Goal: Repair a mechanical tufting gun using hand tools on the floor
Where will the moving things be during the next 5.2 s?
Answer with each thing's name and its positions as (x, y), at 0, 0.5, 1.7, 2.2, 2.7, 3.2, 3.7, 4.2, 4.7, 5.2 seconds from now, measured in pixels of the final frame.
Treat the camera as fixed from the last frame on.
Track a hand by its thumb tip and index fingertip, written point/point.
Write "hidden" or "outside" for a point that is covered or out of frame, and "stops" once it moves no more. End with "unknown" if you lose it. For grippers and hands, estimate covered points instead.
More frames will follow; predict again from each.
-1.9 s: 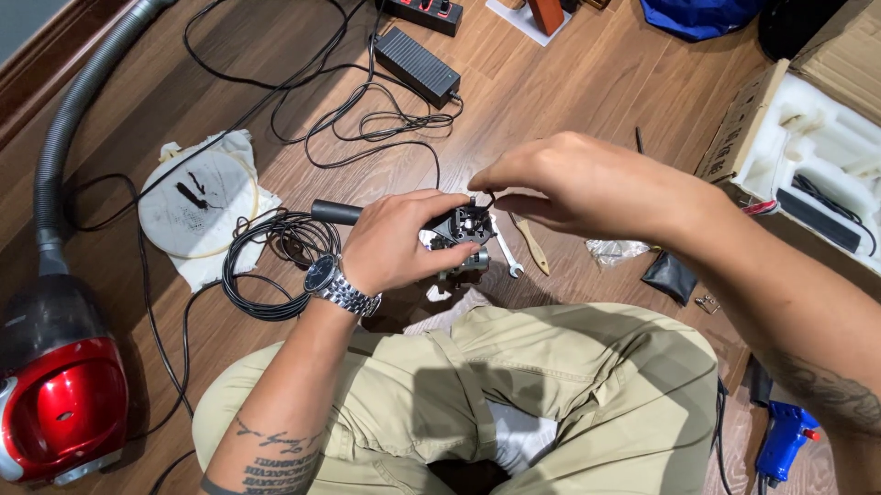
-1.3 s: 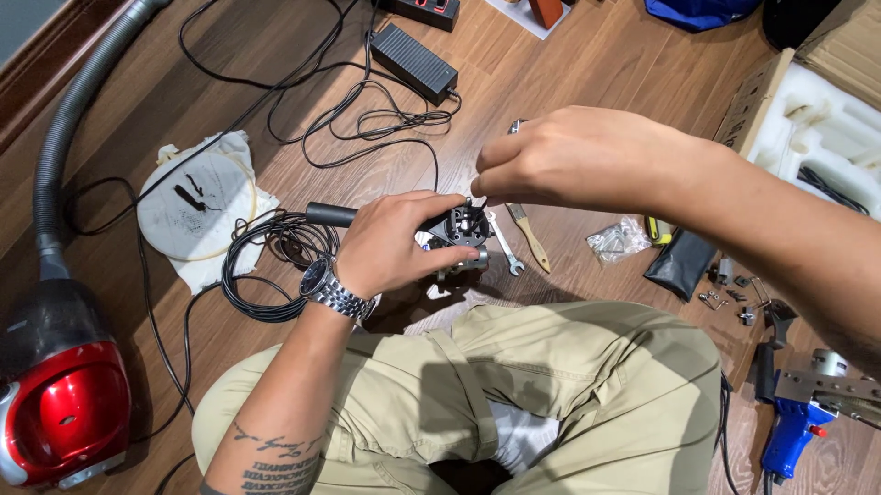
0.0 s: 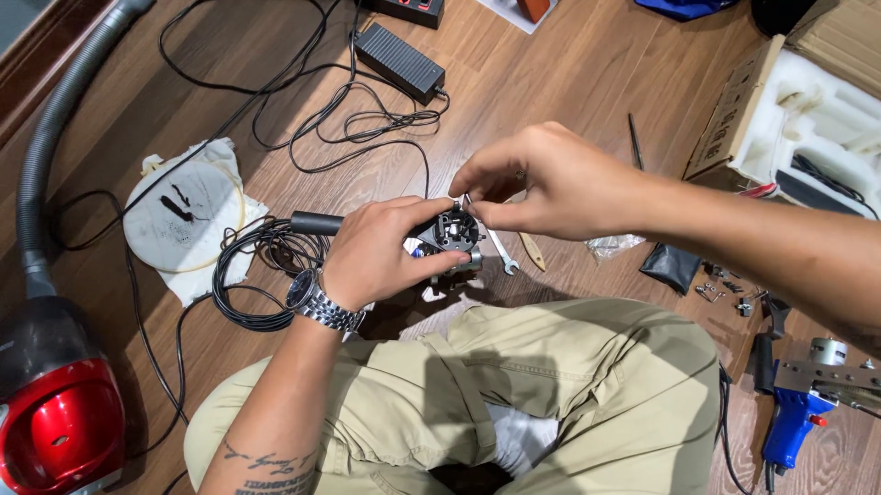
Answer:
black hex key: (469, 201) (596, 152) hidden hidden hidden (454, 184) (451, 171) (440, 203) (439, 212) hidden
small black screw: hidden (572, 195) (454, 194) (454, 197) (454, 200) (454, 203) (454, 203) hidden hidden hidden
left hand: (456, 261)/(449, 206) (458, 262)/(452, 203) (449, 251)/(436, 199) (445, 256)/(430, 204) (444, 258)/(431, 206) (452, 256)/(432, 203) (456, 237)/(439, 211) (457, 237)/(442, 210) (455, 236)/(437, 207) (452, 231)/(439, 203)
right hand: (479, 215)/(460, 202) (588, 131)/(575, 122) (473, 194)/(458, 193) (451, 213)/(453, 212) (451, 214)/(441, 216) (475, 186)/(442, 178) (451, 169)/(433, 149) (452, 201)/(430, 186) (457, 208)/(431, 201) (445, 206)/(424, 203)

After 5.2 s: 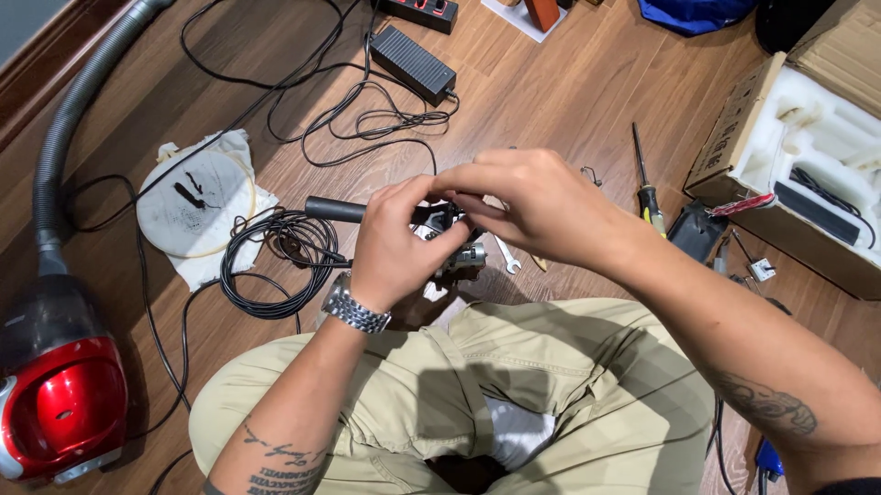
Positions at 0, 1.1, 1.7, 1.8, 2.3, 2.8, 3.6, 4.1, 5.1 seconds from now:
left hand: (465, 225)/(454, 198) (455, 207)/(457, 200) stops
right hand: (462, 198)/(443, 195) (475, 195)/(464, 184) (477, 203)/(458, 189) (480, 201)/(453, 187) (473, 202)/(460, 194) (466, 192)/(463, 190) (472, 196)/(470, 185) (477, 202)/(460, 191) (474, 196)/(462, 171)

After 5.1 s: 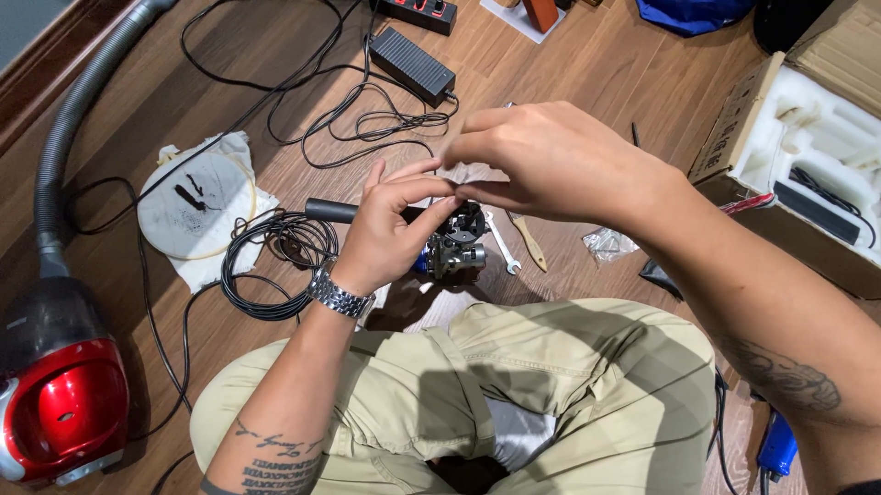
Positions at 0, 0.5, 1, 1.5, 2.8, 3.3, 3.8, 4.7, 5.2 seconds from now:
black hex key: (457, 187) hidden hidden hidden hidden hidden hidden (491, 203) (488, 206)
left hand: (451, 207)/(458, 205) (453, 211)/(455, 200) (458, 234)/(457, 202) (465, 255)/(453, 204) (468, 246)/(455, 205) (468, 246)/(454, 201) (471, 248)/(451, 210) stops
right hand: (473, 194)/(461, 169) (458, 196)/(501, 185) (460, 191)/(498, 200) (496, 197)/(499, 202) (483, 189)/(473, 190) (481, 194)/(478, 195) (482, 188)/(463, 186) (511, 206)/(493, 202) (507, 207)/(491, 210)

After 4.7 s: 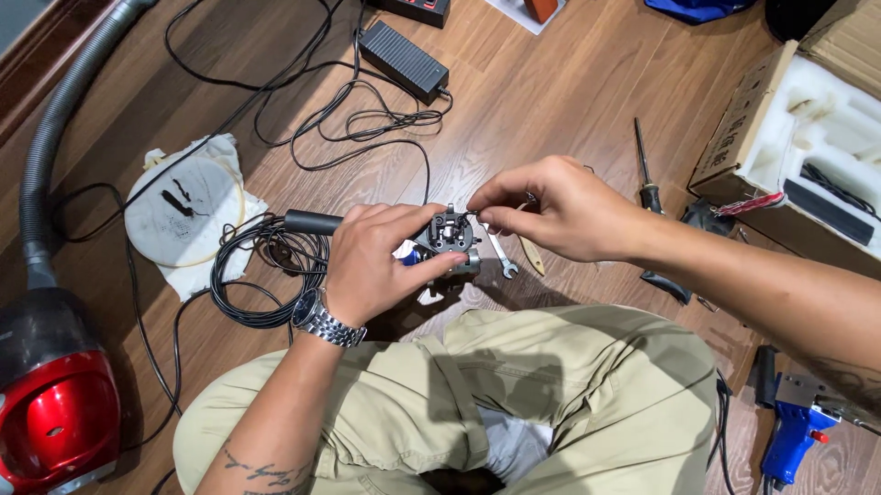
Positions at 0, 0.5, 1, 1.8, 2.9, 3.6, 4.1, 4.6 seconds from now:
right hand: (492, 217)/(473, 211) (487, 217)/(471, 220) (483, 221)/(469, 224) (468, 222)/(487, 228) (499, 203)/(484, 202) (487, 187)/(480, 200) (480, 193)/(478, 202) (474, 193)/(471, 199)

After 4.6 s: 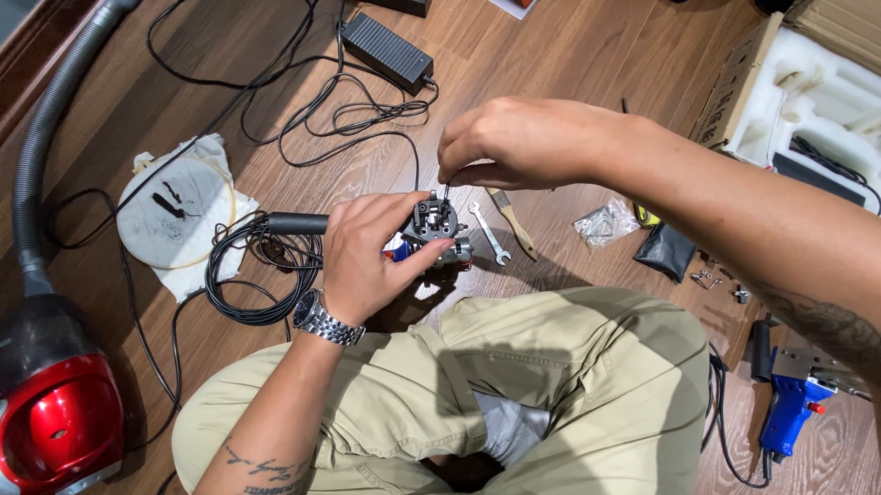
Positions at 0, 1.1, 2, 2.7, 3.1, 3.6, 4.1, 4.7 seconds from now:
left hand: (446, 244)/(430, 196) (446, 247)/(430, 196) (448, 249)/(430, 201) (450, 251)/(421, 205) (445, 250)/(422, 214) (444, 249)/(419, 216) stops
right hand: (459, 179)/(456, 185) (467, 156)/(468, 181) (450, 194)/(443, 186) (450, 197)/(443, 186) (448, 204)/(444, 190) (444, 206)/(458, 183) stops

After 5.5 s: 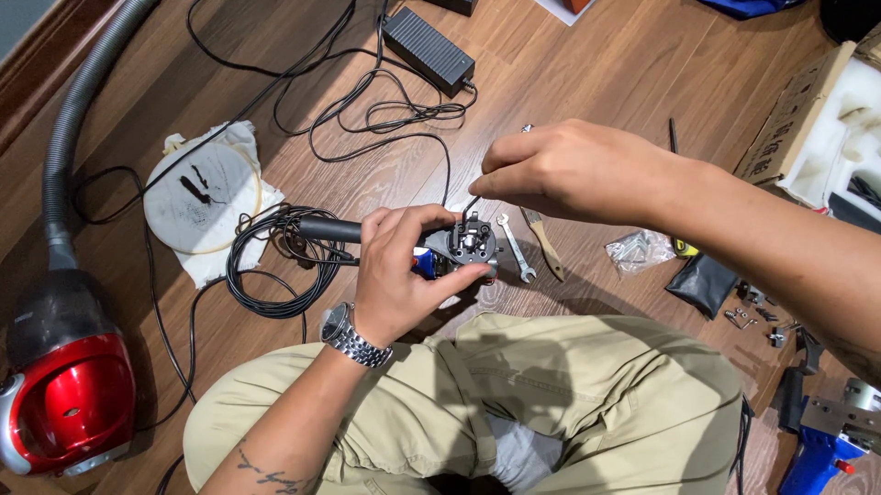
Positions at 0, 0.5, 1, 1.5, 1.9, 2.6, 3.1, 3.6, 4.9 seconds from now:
black hex key: (468, 208) (465, 211) (461, 207) (457, 202) (455, 202) (458, 206) (451, 203) (444, 200) (436, 190)
right hand: (504, 188)/(487, 194) (498, 187)/(490, 199) (494, 172)/(488, 193) (482, 175)/(471, 193) (471, 176)/(460, 194) (474, 169)/(482, 192) (462, 186)/(469, 197) (442, 191)/(420, 183) (448, 202)/(426, 182)

